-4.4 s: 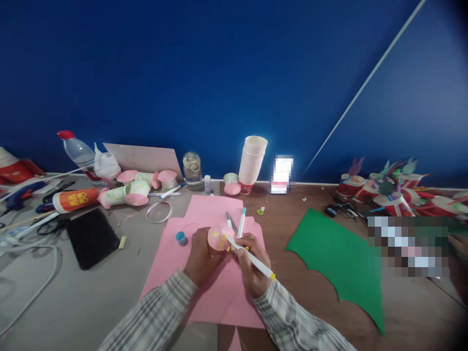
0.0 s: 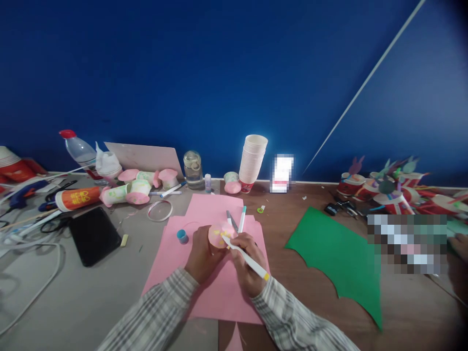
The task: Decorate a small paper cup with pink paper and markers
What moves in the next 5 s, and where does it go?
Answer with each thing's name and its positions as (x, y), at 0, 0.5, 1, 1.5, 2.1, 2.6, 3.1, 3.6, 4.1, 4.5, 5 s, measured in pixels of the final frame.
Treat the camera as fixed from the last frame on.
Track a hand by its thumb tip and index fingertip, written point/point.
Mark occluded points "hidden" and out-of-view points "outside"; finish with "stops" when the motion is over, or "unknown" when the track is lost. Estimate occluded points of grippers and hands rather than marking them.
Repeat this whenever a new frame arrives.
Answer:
white marker with yellow end: (246, 257) (246, 257) (255, 252) (256, 249) (256, 248) (274, 229) (293, 187) (286, 186) (287, 211) (255, 236) (247, 246)
left hand: (227, 248)/(217, 229) (227, 248)/(217, 229) (225, 245)/(219, 228) (223, 241)/(222, 225) (224, 242)/(216, 227) (220, 242)/(216, 226) (221, 242)/(217, 225) (223, 243)/(218, 225) (222, 242)/(215, 223) (219, 241)/(212, 222) (225, 244)/(217, 228)
right hand: (236, 250)/(231, 245) (236, 250)/(231, 245) (245, 245)/(239, 241) (246, 242)/(242, 236) (248, 241)/(241, 233) (267, 221)/(262, 211) (289, 179)/(293, 175) (286, 181)/(285, 180) (275, 204)/(278, 193) (243, 231)/(247, 218) (232, 243)/(239, 225)

